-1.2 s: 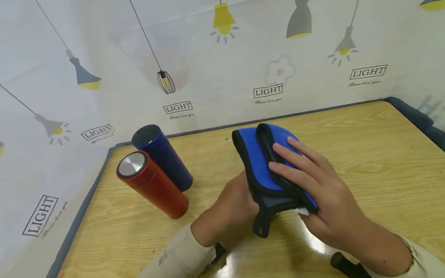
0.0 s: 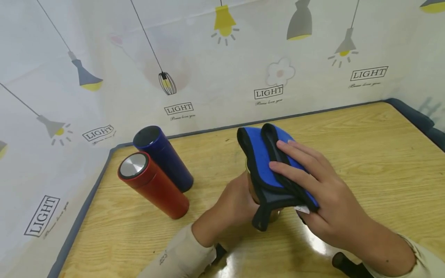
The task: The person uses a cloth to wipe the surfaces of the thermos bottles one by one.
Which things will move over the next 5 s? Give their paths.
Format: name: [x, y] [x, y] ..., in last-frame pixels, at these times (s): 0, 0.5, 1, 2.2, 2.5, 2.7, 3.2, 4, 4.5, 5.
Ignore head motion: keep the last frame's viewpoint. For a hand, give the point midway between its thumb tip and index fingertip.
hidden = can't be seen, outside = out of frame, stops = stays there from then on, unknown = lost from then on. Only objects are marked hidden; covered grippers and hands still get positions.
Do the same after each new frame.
blue cloth with black trim: [275, 168] [275, 168] [276, 168] [284, 166] [292, 164] [293, 164] [284, 178] [290, 197] [298, 206] [295, 207]
gold thermos bottle: hidden [254, 187] [255, 188] [263, 188] [257, 181] [244, 173] [211, 173] [192, 190] [201, 180] [207, 161]
left hand: [270, 187] [273, 185] [272, 185] [274, 186] [267, 184] [257, 175] [231, 171] [209, 188] [216, 177] [219, 159]
right hand: [287, 182] [284, 179] [284, 177] [287, 166] [305, 154] [308, 146] [288, 157] [297, 174] [305, 186] [301, 185]

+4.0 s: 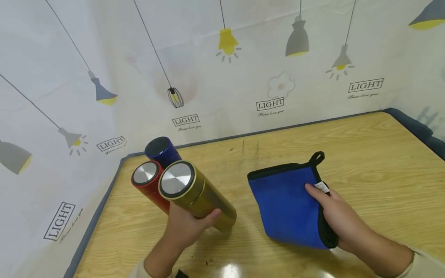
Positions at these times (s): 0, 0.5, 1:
blue cloth with black trim: [292, 205] [301, 213] [298, 215]
gold thermos bottle: [199, 197] [207, 188] [213, 169]
left hand: [214, 194] [220, 185] [224, 168]
right hand: [298, 182] [307, 193] [304, 193]

